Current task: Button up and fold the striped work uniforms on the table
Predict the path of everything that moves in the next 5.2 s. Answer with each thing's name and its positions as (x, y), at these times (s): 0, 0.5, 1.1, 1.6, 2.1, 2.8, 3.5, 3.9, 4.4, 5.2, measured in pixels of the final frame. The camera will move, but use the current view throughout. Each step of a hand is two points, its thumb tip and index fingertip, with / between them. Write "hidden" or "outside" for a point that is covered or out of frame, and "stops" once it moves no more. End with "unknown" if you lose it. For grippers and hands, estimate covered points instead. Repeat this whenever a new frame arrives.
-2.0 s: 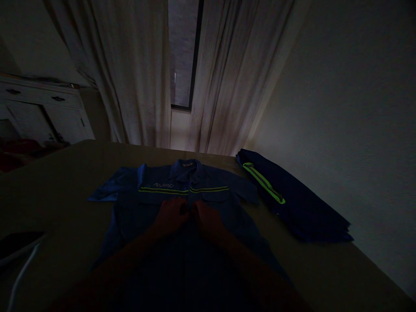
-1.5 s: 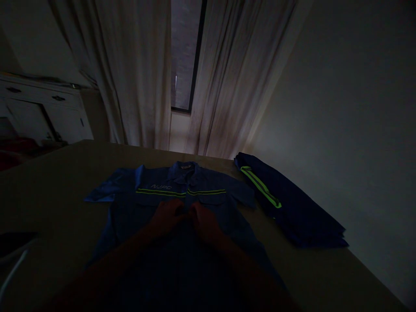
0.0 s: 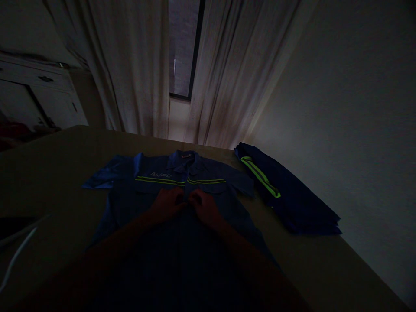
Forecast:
light blue striped work shirt: (182, 225) (182, 225) (182, 224) (182, 224) (182, 224) (182, 223) (182, 223) (183, 224) (178, 213) (178, 219)
left hand: (185, 203)/(181, 202) (185, 201)/(182, 201) (187, 198)/(184, 199) (186, 200)/(181, 202) (183, 203)/(183, 202) (186, 202)/(184, 202) (179, 195)/(190, 187) (183, 199)/(186, 187) (160, 162)/(157, 159) (115, 175)/(124, 167)
right hand: (189, 199)/(189, 200) (190, 197)/(189, 198) (188, 199)/(190, 201) (190, 199)/(189, 200) (190, 199)/(188, 201) (190, 198)/(189, 199) (195, 196)/(191, 189) (191, 203)/(191, 190) (211, 167)/(210, 158) (234, 180)/(228, 176)

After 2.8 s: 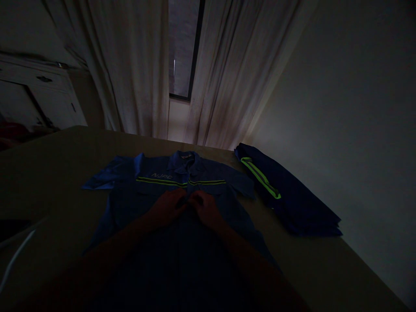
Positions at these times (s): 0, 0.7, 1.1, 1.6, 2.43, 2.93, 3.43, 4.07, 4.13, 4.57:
light blue striped work shirt: (182, 225) (182, 225) (183, 225) (178, 215) (178, 221) (174, 224) (175, 225) (177, 229) (176, 229) (181, 225)
left hand: (186, 204)/(184, 203) (179, 197)/(190, 188) (183, 200)/(186, 189) (160, 163)/(157, 160) (114, 177)/(123, 168) (90, 172)/(90, 174) (102, 167)/(91, 174) (121, 198)/(134, 178) (115, 201)/(131, 183) (163, 186)/(161, 180)
right hand: (190, 199)/(188, 201) (195, 197)/(191, 190) (191, 205)/(191, 192) (211, 168)/(210, 159) (234, 181)/(228, 177) (159, 204)/(161, 186) (160, 203)/(163, 186) (160, 203)/(164, 186) (160, 203)/(164, 186) (201, 165)/(203, 162)

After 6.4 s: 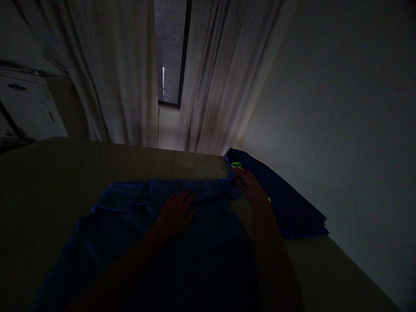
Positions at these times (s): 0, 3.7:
light blue striped work shirt: (166, 241) (164, 256)
left hand: (194, 210)/(195, 197) (86, 229)/(83, 208)
right hand: (236, 169)/(234, 172) (253, 237)/(249, 220)

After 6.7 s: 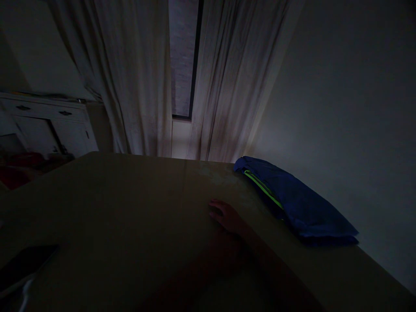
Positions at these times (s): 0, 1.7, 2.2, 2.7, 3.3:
light blue striped work shirt: (299, 198) hidden (283, 185) (165, 176) (156, 185)
dark blue striped work shirt: (273, 200) (273, 200) (273, 200) (273, 200) (298, 199)
left hand: (250, 253)/(250, 241) (250, 255)/(248, 233) (249, 256)/(249, 235) (250, 257)/(248, 234) (191, 203)/(192, 196)

